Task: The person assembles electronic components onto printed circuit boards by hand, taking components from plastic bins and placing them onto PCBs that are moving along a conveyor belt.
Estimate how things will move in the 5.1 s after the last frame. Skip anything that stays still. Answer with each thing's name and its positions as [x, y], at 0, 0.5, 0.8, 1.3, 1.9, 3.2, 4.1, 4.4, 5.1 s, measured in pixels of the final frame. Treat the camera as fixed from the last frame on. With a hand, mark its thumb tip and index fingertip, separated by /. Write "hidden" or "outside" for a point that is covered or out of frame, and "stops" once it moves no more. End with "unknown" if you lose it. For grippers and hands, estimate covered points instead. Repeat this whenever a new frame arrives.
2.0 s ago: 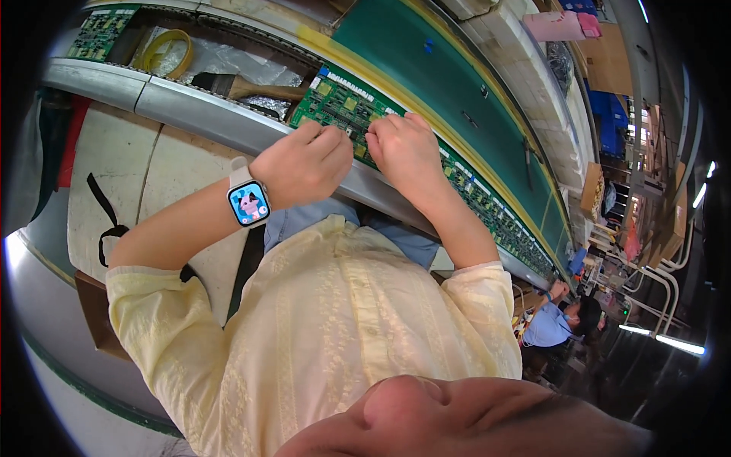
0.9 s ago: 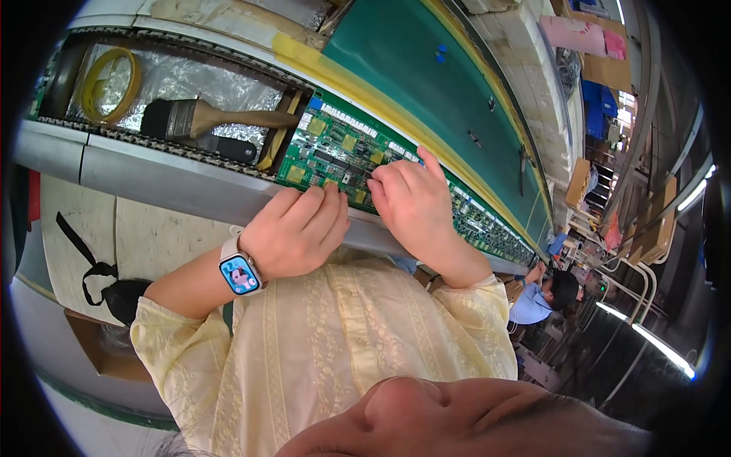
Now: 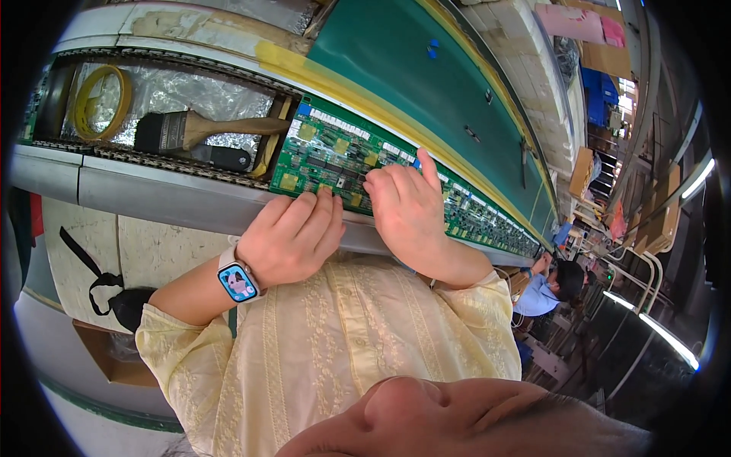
left hand: [330, 223]/[335, 199] [329, 221]/[333, 196] [330, 218]/[333, 193] [320, 208]/[332, 188] [352, 247]/[377, 235] [365, 245]/[387, 234] [293, 169]/[292, 137] [299, 174]/[294, 143] [302, 179]/[297, 146]
right hand: [370, 186]/[372, 178] [365, 184]/[371, 177] [363, 182]/[369, 173] [376, 206]/[377, 198] [378, 238]/[386, 232] [381, 234]/[390, 230] [371, 178]/[375, 170] stops

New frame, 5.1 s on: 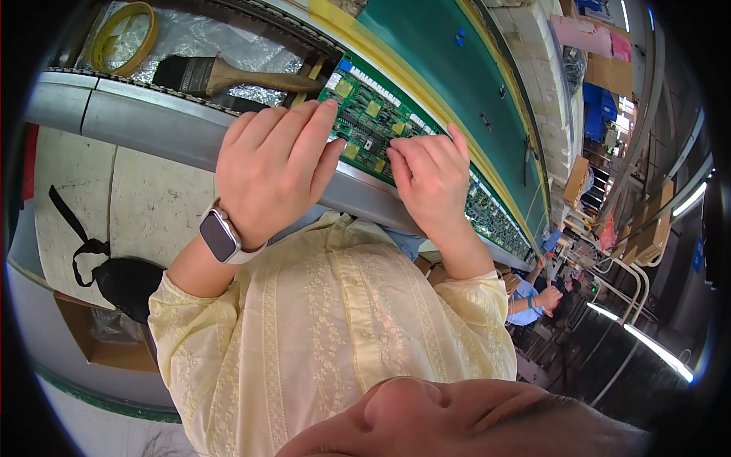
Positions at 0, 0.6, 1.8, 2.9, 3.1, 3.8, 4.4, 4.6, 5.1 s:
green printed circuit board: [368, 121] [368, 121] [368, 121] [356, 119] [394, 136] [414, 154] stops
green printed circuit board: hidden hidden hidden hidden hidden hidden hidden [89, 32] [207, 43]
small blue component: [459, 41] [459, 41] [459, 41] [459, 41] [459, 41] [459, 41] [459, 41] [459, 41] [406, 1]
right hand: [392, 152]/[395, 145] [392, 152]/[394, 144] [391, 149]/[394, 145] [281, 183]/[285, 163] [277, 178]/[280, 148] [334, 168]/[349, 145] [373, 78]/[374, 61] [372, 2]/outside [377, 5]/[378, 3]

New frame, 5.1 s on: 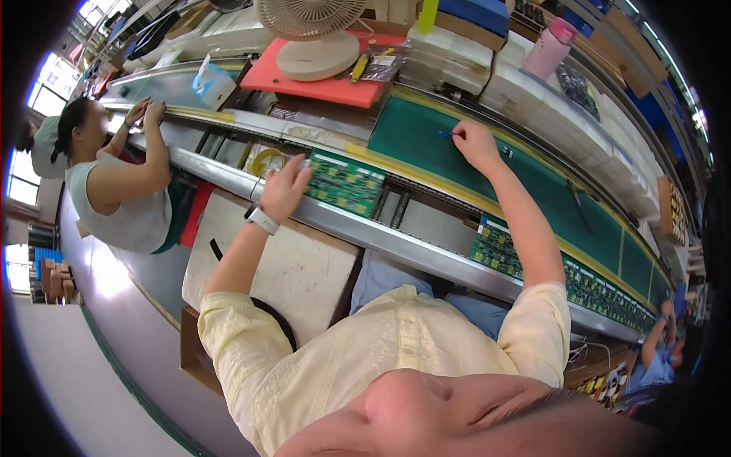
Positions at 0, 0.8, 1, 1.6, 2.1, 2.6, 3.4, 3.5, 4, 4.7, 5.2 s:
green printed circuit board: [343, 183] [429, 221] stops
small blue component: [452, 134] [439, 213] [439, 215] [436, 220] [427, 221] [401, 180] hidden hidden hidden hidden hidden
left hand: [307, 171]/[302, 156] [425, 216]/[434, 208] [423, 217]/[432, 213] [419, 222]/[427, 219] [410, 222]/[421, 219] [403, 247]/[401, 231] unknown
right hand: [451, 136]/[452, 133] [437, 215]/[434, 207] [436, 216]/[433, 210] [434, 223]/[432, 219] [426, 224]/[427, 219] [409, 184]/[407, 178] [403, 198]/[401, 194] [402, 198]/[401, 194] [402, 198]/[400, 192] [413, 207]/[401, 193] [413, 205]/[400, 187]

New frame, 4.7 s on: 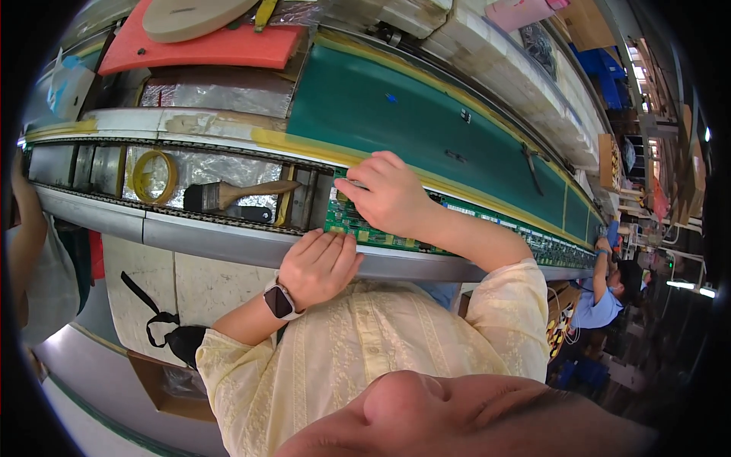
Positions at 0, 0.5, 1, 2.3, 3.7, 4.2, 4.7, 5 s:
green printed circuit board: hidden hidden hidden hidden [93, 183] [93, 183] [93, 183] [100, 163]
left hand: [356, 255]/[350, 238] [354, 252]/[349, 236] [345, 245]/[341, 230] [373, 250]/[369, 238] [369, 248]/[365, 234] [368, 249]/[367, 235] [230, 174]/[220, 155] [71, 148]/[62, 159]
right hand: [356, 198]/[340, 185] [353, 194]/[335, 175] [358, 172]/[351, 160] [405, 229]/[406, 223] [386, 250]/[390, 239] [396, 250]/[392, 230] [391, 239]/[397, 229] [390, 229]/[395, 223]

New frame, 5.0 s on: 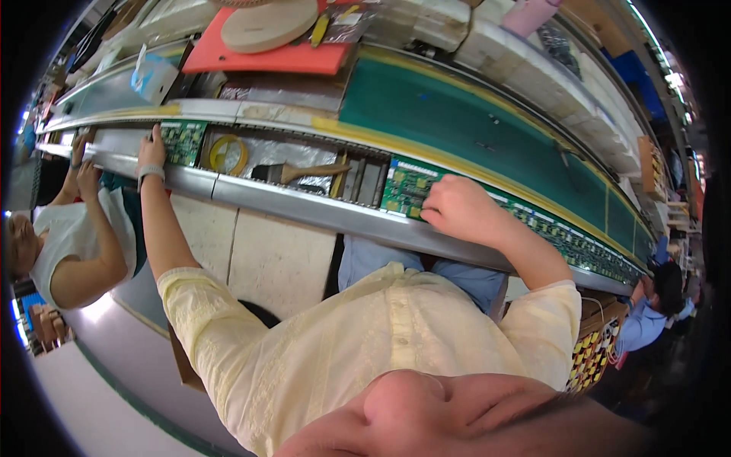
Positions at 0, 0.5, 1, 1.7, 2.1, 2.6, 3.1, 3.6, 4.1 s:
green printed circuit board: [182, 143] [253, 141] [337, 166] [342, 172] stops
small blue component: [429, 91] [437, 100] [409, 148] [405, 204] [409, 213] [410, 219] [406, 219] [357, 197] [305, 136]
left hand: [155, 124]/[144, 134] [220, 127]/[206, 125] [307, 170]/[286, 142] [384, 210]/[388, 204] [388, 215]/[394, 209] [387, 217]/[394, 214] [390, 222]/[391, 219] [362, 208]/[360, 197] [335, 205]/[329, 193]
right hand: [431, 212]/[436, 208] [433, 102]/[434, 94] [413, 148]/[406, 144] [401, 206]/[393, 195] [403, 214]/[397, 206] [402, 220]/[396, 213] [401, 224]/[396, 214] [368, 201]/[362, 192] [320, 144]/[315, 140]

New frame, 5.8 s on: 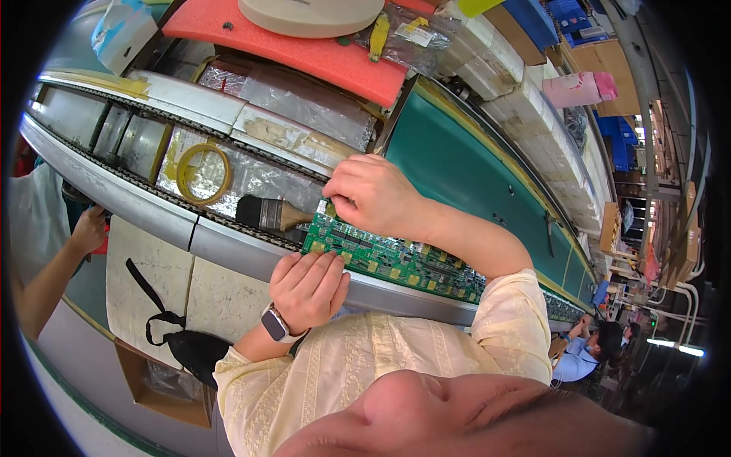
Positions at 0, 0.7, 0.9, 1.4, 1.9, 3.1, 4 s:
right hand: [336, 198]/[332, 195] [348, 207]/[330, 195] [348, 210]/[332, 194] [340, 205]/[329, 194] [309, 182]/[317, 179] [402, 254]/[398, 248] [371, 250]/[371, 245]

